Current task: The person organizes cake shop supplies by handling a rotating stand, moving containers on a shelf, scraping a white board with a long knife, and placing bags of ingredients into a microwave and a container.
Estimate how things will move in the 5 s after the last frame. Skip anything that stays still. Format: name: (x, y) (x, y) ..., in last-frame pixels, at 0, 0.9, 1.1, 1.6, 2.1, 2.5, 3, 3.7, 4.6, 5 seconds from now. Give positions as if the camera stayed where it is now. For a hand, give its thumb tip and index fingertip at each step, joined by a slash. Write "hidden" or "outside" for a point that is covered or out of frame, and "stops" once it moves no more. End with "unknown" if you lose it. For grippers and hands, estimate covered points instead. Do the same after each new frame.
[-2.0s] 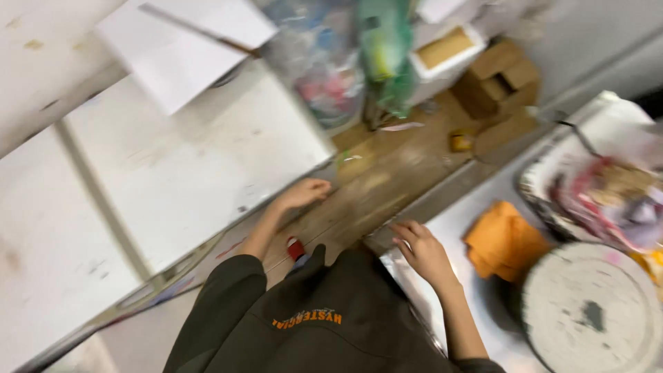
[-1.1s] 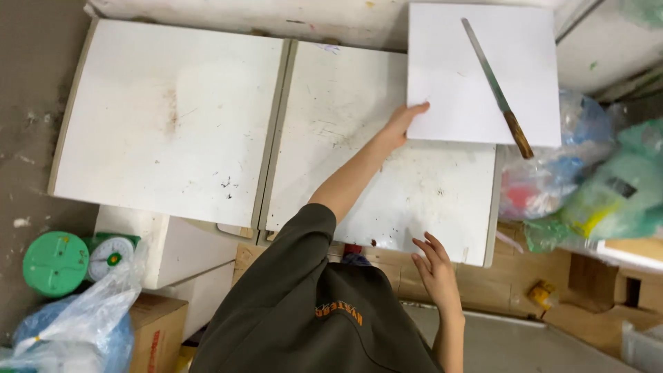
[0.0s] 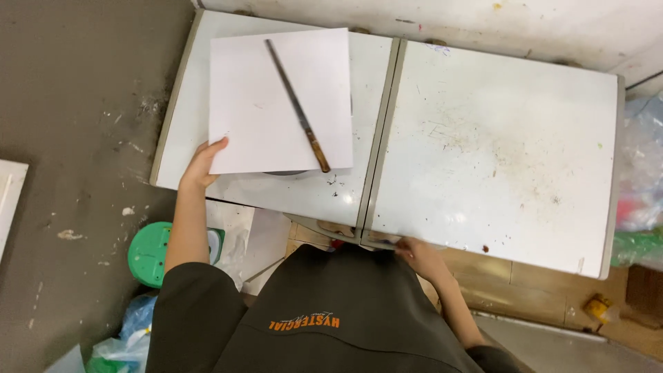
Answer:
white square cake board: (281, 100) (333, 170) stops
long knife with wooden handle: (297, 107) (283, 146) stops
round metal rotating cake stand: (287, 171) (381, 188) stops
white chest freezer lid: (495, 157) (524, 33) (525, 47) stops
round sponge cake in clear bag: hidden hidden hidden (509, 192) (509, 192) (509, 192) (509, 192) (509, 192) (481, 177) (490, 191)
small pale green cake in clear bag: hidden (403, 198) (403, 198) (403, 198) (403, 198) (411, 208) (436, 230) (469, 224) stops
left hand: (227, 139)/(230, 137) (324, 213)/(318, 200) (337, 217)/(333, 205) (473, 204)/(471, 178) unknown
right hand: (400, 252)/(401, 243) (530, 119)/(526, 90) (497, 158)/(492, 152) (530, 223)/(527, 213) (517, 225)/(512, 217) (408, 229)/(400, 218) (442, 224)/(437, 218) (466, 189)/(462, 181) (462, 209)/(487, 202) (495, 193)/(492, 184)

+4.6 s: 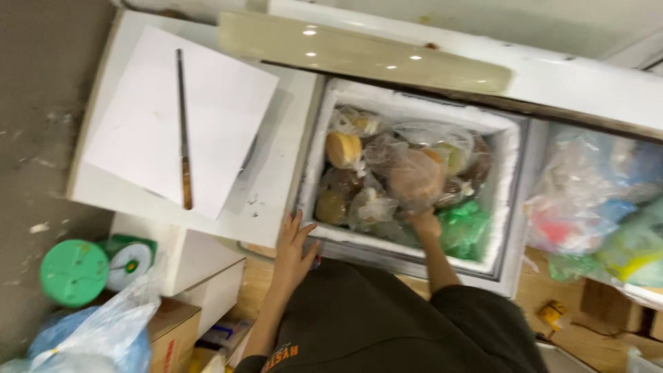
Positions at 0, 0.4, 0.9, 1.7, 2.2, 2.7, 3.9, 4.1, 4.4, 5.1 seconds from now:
white chest freezer lid: (466, 67) (466, 67) (466, 67) (470, 125) (424, 175) (443, 189) stops
round sponge cake in clear bag: (416, 176) (412, 189) (481, 272) (582, 363) outside outside outside outside outside hidden
left hand: (317, 241)/(313, 225) (355, 257)/(354, 239) (436, 291)/(455, 229) (364, 206)/(356, 177) (387, 289)/(383, 268) outside outside outside outside outside
right hand: (406, 208)/(435, 205) (433, 194)/(434, 186) (469, 257)/(472, 242) (519, 310)/(531, 296) outside outside outside outside outside outside

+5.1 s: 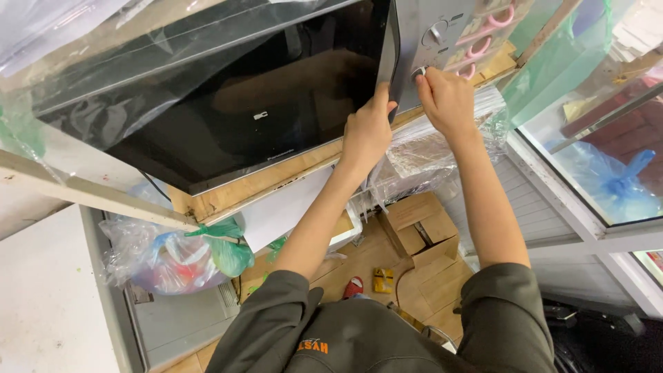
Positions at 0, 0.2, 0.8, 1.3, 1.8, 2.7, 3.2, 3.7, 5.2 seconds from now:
white chest freezer lid: (52, 295) (52, 295) (52, 295) (52, 295) (52, 295) (49, 339) outside outside outside
left hand: (391, 106)/(389, 88) (391, 105)/(388, 88) (339, 224)/(339, 199) (215, 356)/(204, 341) outside outside unknown
right hand: (419, 77)/(430, 88) (421, 72)/(421, 91) (454, 88)/(461, 95) (309, 248)/(315, 245) (208, 307)/(217, 307) outside outside outside/(27, 360) (56, 367)/(31, 352)

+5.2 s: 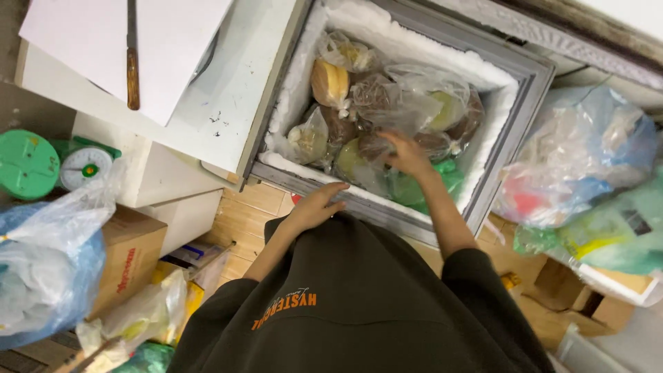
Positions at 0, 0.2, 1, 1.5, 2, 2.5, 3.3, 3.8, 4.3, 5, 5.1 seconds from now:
white chest freezer lid: (580, 26) (580, 26) (580, 26) (580, 26) (506, 107) (482, 133) (429, 107) stops
green plastic bag of ingredients: (427, 184) (434, 183) (444, 209) (373, 170) (257, 140) (286, 86) (412, 95) (446, 101) (458, 119) (444, 129) (440, 127)
left hand: (343, 204)/(346, 186) (347, 203)/(350, 185) (375, 208)/(388, 161) (337, 194)/(348, 171) (267, 175)/(302, 165) (289, 173)/(294, 142) (346, 118)/(349, 112) (416, 106)/(427, 83) (415, 127)/(431, 101) (418, 140)/(428, 122) (422, 126)/(423, 117)
right hand: (385, 165)/(381, 135) (429, 190)/(424, 169) (469, 153)/(451, 138) (491, 149)/(490, 131) unknown

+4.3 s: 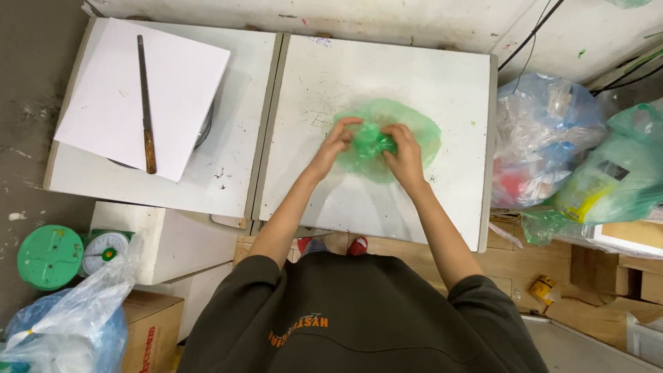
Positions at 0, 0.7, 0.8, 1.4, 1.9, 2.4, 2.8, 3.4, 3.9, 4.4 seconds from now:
green plastic bag of ingredients: (385, 140) (369, 150) (367, 149) (362, 153) (371, 140) (364, 134) (363, 133) (371, 142) (353, 153) (396, 320)
clear bag of orange egg yolks: hidden hidden hidden hidden hidden (380, 129) (380, 129) (376, 146) (473, 104) (380, 139)
clear bag of beige meat floss: hidden hidden hidden hidden (366, 149) (347, 145) (344, 171) (362, 194) stops
left hand: (351, 150)/(362, 127) (353, 161)/(358, 145) (353, 148)/(353, 141) (333, 172)/(326, 177) (355, 139)/(359, 127) (325, 166)/(339, 148) (345, 161)/(351, 152) (356, 129)/(359, 106) (328, 118)/(327, 121) (387, 187)/(383, 176)
right hand: (387, 151)/(385, 130) (407, 162)/(407, 154) (383, 156)/(383, 154) (350, 188)/(350, 167) (387, 145)/(383, 110) (409, 135)/(392, 109) (395, 118)/(398, 109) (387, 137)/(384, 133) (457, 122)/(464, 119) (398, 172)/(403, 163)

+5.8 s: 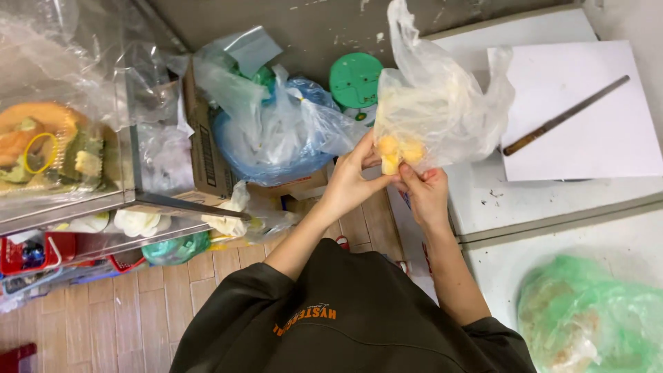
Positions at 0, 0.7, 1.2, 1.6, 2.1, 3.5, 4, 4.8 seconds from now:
green plastic bag of ingredients: (590, 316) (590, 316) (590, 316) (590, 316) (590, 316) (590, 316) outside outside
clear bag of orange egg yolks: (430, 114) (463, 132) (537, 192) (572, 268) outside outside stops
clear bag of beige meat floss: (570, 340) (570, 340) (570, 340) (570, 340) (570, 340) (570, 340) (662, 139) hidden
left hand: (397, 179)/(380, 117) (432, 189)/(421, 113) (510, 231)/(525, 192) (588, 264)/(586, 256) outside (565, 170)/(594, 166) (509, 145)/(531, 137) outside
right hand: (404, 165)/(399, 160) (489, 151)/(452, 130) (543, 210)/(569, 205) (594, 305)/(618, 293) outside (618, 223)/outside outside outside

